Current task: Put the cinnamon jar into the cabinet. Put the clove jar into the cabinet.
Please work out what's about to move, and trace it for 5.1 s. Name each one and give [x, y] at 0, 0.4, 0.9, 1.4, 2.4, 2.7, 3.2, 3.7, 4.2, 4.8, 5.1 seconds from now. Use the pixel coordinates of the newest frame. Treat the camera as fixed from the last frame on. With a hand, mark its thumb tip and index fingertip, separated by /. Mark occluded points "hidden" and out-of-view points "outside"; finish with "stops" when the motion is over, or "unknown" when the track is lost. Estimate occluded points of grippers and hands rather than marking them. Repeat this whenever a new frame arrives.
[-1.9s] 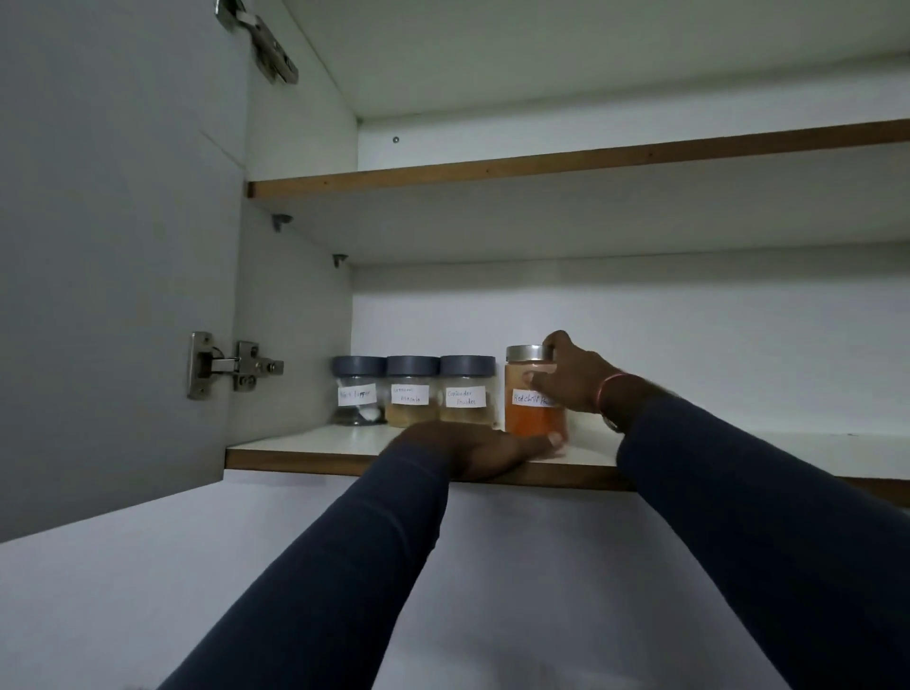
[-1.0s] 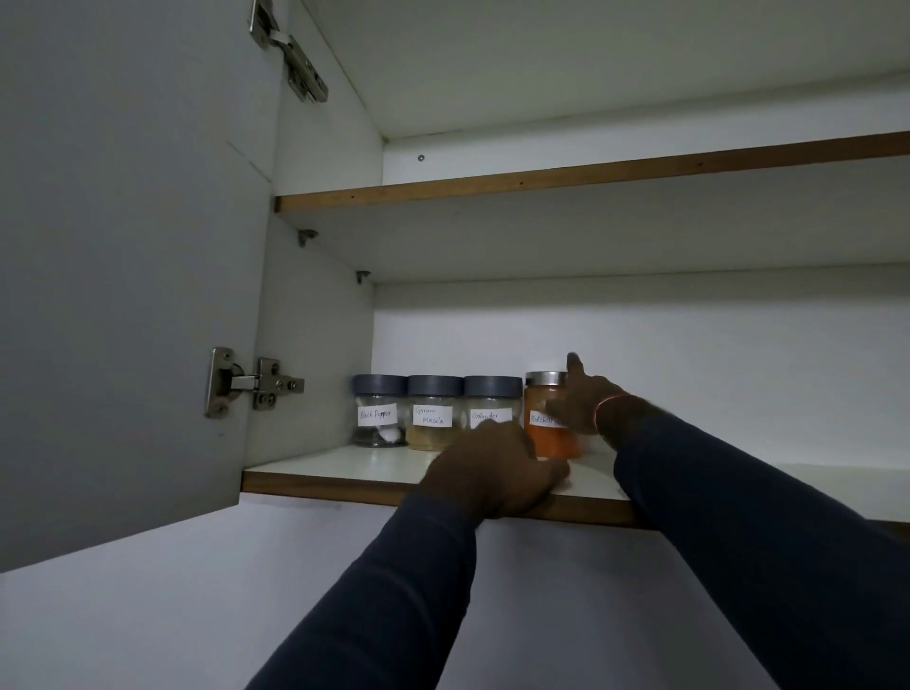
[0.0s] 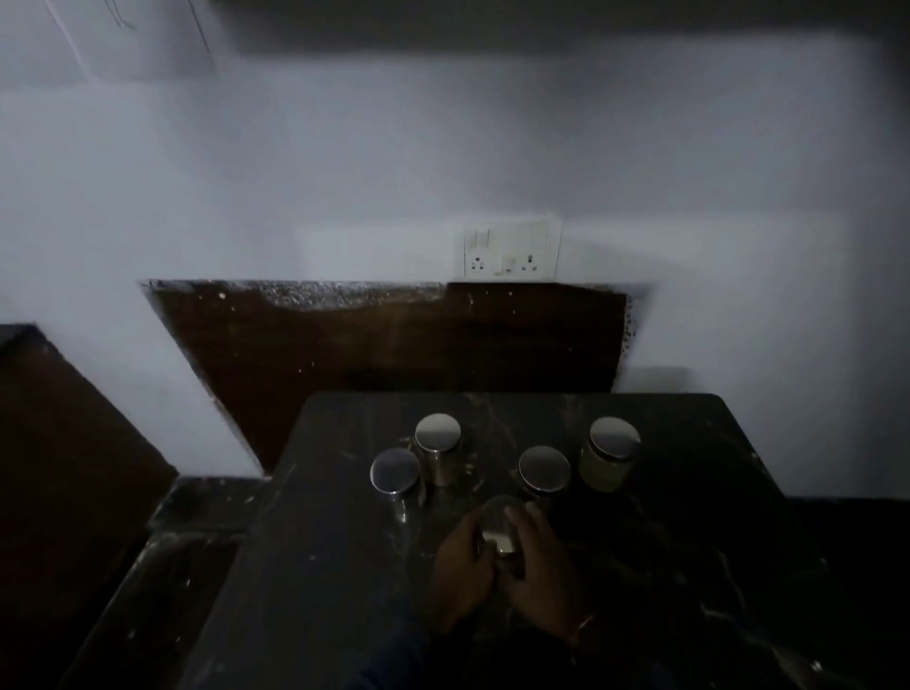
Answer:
cinnamon jar with steel lid: [499, 535] [504, 537] [502, 484] [492, 457] outside outside outside outside outside hidden hidden
left hand: [497, 532]/[504, 511] [472, 534]/[480, 516] [483, 496]/[487, 488] [488, 483]/[486, 462] outside outside outside outside outside [530, 554]/[541, 540] [487, 513]/[486, 493]
right hand: [495, 557]/[508, 500] [487, 541]/[510, 489] [515, 466]/[505, 450] [504, 438]/[508, 417] outside outside outside outside outside [553, 550]/[562, 528] [500, 534]/[508, 507]

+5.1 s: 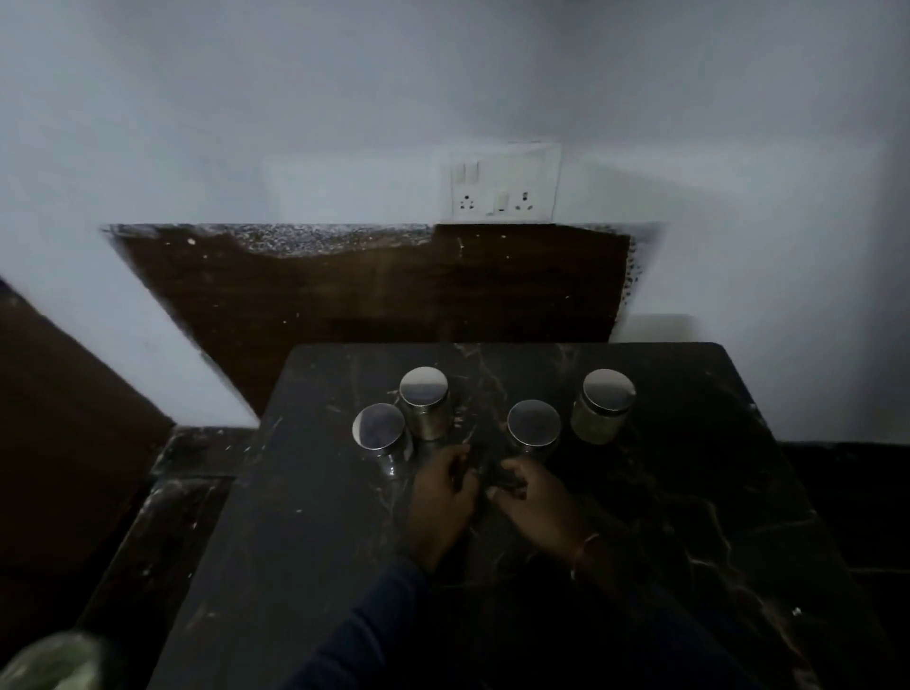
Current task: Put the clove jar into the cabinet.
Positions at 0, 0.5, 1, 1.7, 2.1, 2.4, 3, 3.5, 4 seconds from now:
clove jar with steel lid: [384, 438] [387, 442] [458, 493] [461, 451] [492, 461] [475, 468] [490, 453] [484, 455] [480, 453]
left hand: [474, 472]/[474, 451] [422, 454]/[421, 408] [467, 498]/[442, 451] [460, 483]/[440, 449] [447, 462]/[466, 459] [455, 462]/[468, 452] [464, 479]/[452, 430] [461, 484]/[451, 436] [458, 485]/[446, 429]
right hand: [487, 492]/[497, 464] [449, 502]/[462, 467] [445, 549]/[460, 480] [462, 464]/[474, 433] [488, 442]/[485, 430] [490, 449]/[487, 434] [519, 434]/[504, 436] [515, 434]/[500, 443] [510, 430]/[495, 430]

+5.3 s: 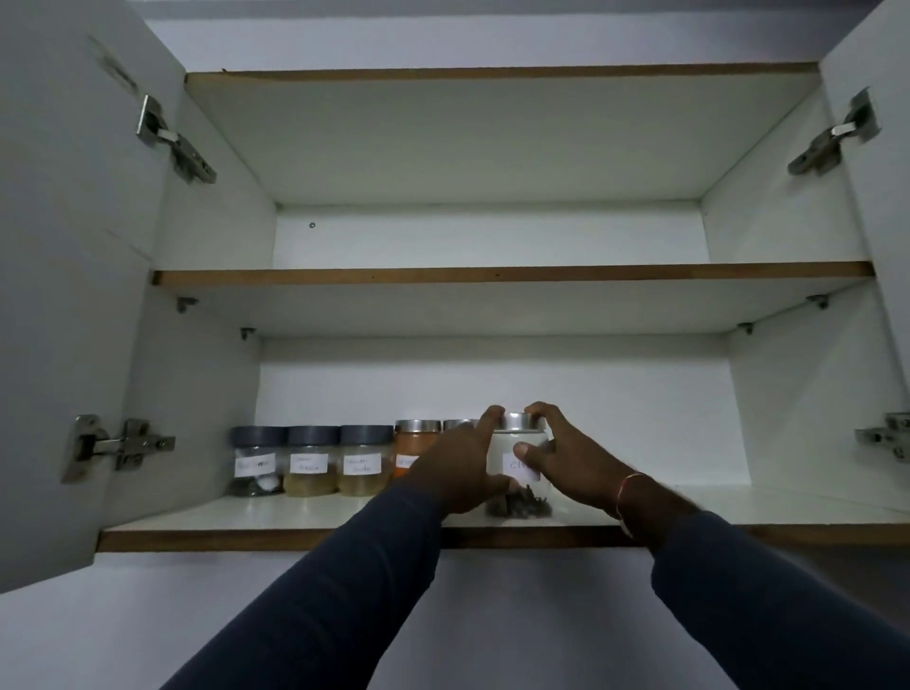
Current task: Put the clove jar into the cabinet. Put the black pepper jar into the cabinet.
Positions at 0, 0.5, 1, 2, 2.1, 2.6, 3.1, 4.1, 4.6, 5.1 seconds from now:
left hand: [516, 480]/[503, 403] [490, 466]/[491, 409] [484, 463]/[489, 412] [481, 470]/[483, 416] [480, 447]/[481, 412] outside unknown
right hand: [518, 443]/[521, 412] [519, 444]/[526, 422] [515, 445]/[520, 429] [514, 450]/[533, 403] [515, 435]/[533, 395] outside unknown

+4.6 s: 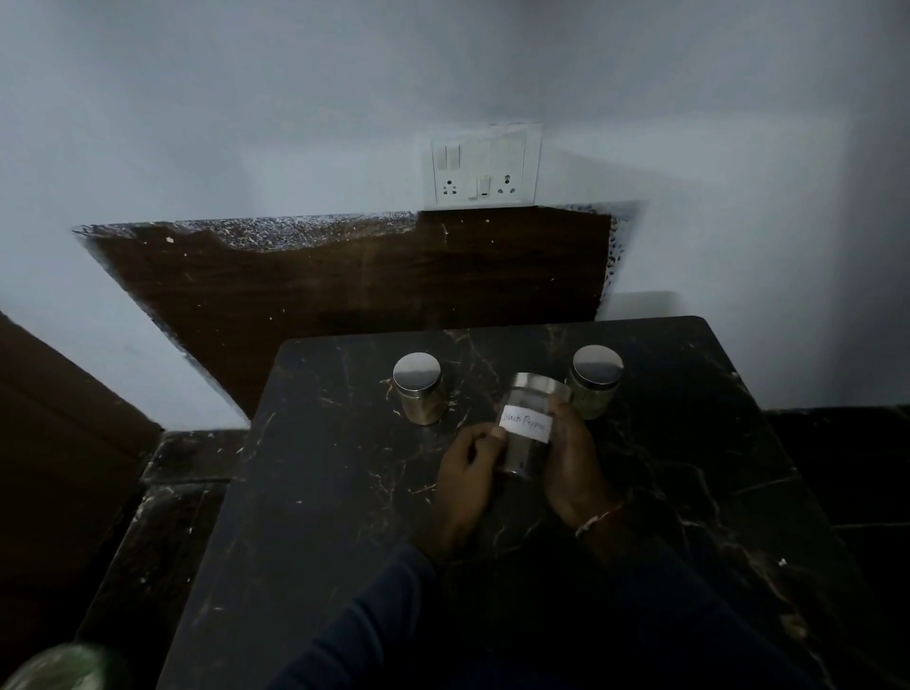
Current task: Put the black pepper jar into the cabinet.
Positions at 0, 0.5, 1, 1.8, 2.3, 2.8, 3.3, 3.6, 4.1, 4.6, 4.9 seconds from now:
black pepper jar with steel lid: [529, 425] [511, 435] [496, 441] [493, 385] outside outside outside outside outside stops
left hand: [501, 427]/[506, 425] [493, 443]/[499, 432] [467, 442]/[490, 432] [499, 420]/[485, 386] outside outside outside outside outside outside outside
right hand: [549, 399]/[520, 394] [535, 405]/[510, 413] [514, 414]/[506, 419] [516, 362]/[507, 355] unknown

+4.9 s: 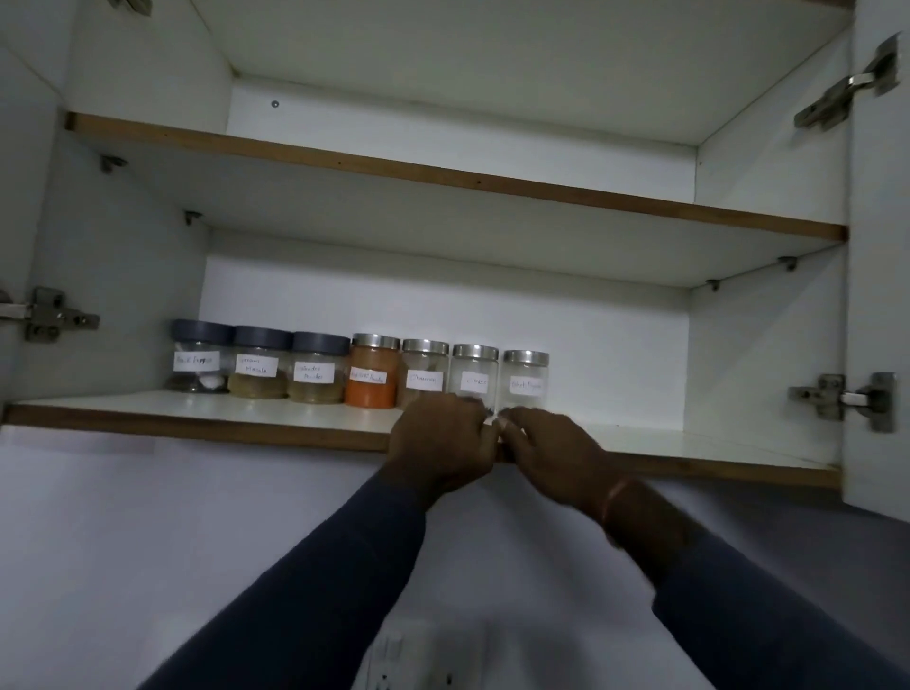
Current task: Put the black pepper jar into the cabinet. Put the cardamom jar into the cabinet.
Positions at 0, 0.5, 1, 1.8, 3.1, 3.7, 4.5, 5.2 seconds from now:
brown spice (cardamom) jar with steel lid: hidden hidden outside outside outside [566, 459] [598, 394] [580, 390]
left hand: [494, 417]/[475, 438] outside outside outside outside [578, 531]/[552, 399] [557, 435]/[514, 423] [554, 429]/[536, 438]
right hand: [503, 418]/[503, 435] outside outside outside outside [564, 416]/[581, 382] [579, 368]/[597, 359] [563, 374]/[583, 365]

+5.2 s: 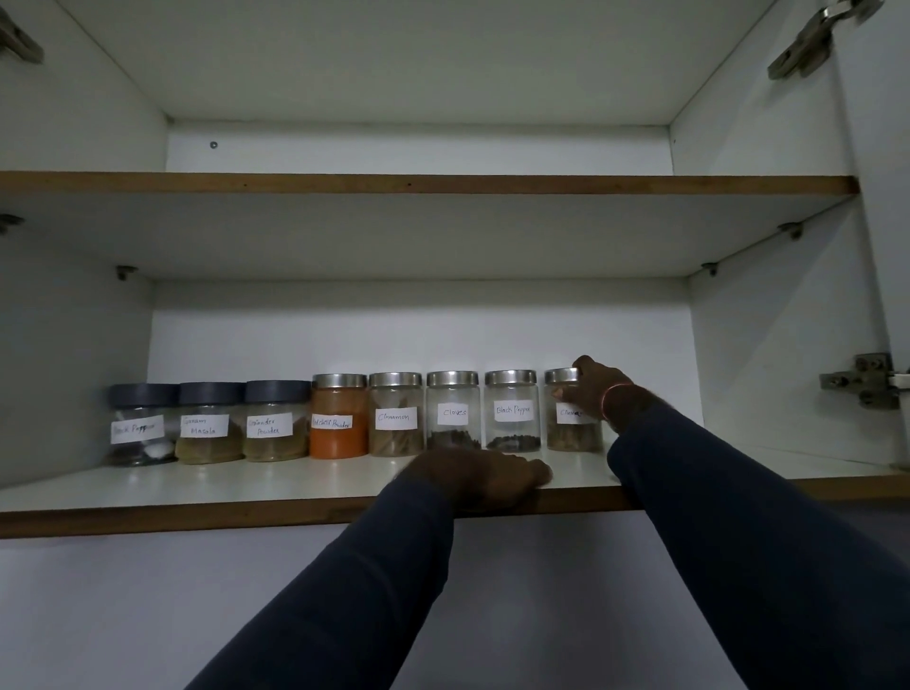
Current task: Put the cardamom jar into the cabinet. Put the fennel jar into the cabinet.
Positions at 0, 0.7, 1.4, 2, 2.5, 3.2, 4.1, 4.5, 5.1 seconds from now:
left hand: [541, 464]/[524, 476] [545, 465]/[532, 471] [537, 447]/[499, 486] outside outside unknown
right hand: [553, 392]/[575, 380] [569, 402]/[584, 350] [588, 503]/[588, 487] outside outside outside unknown

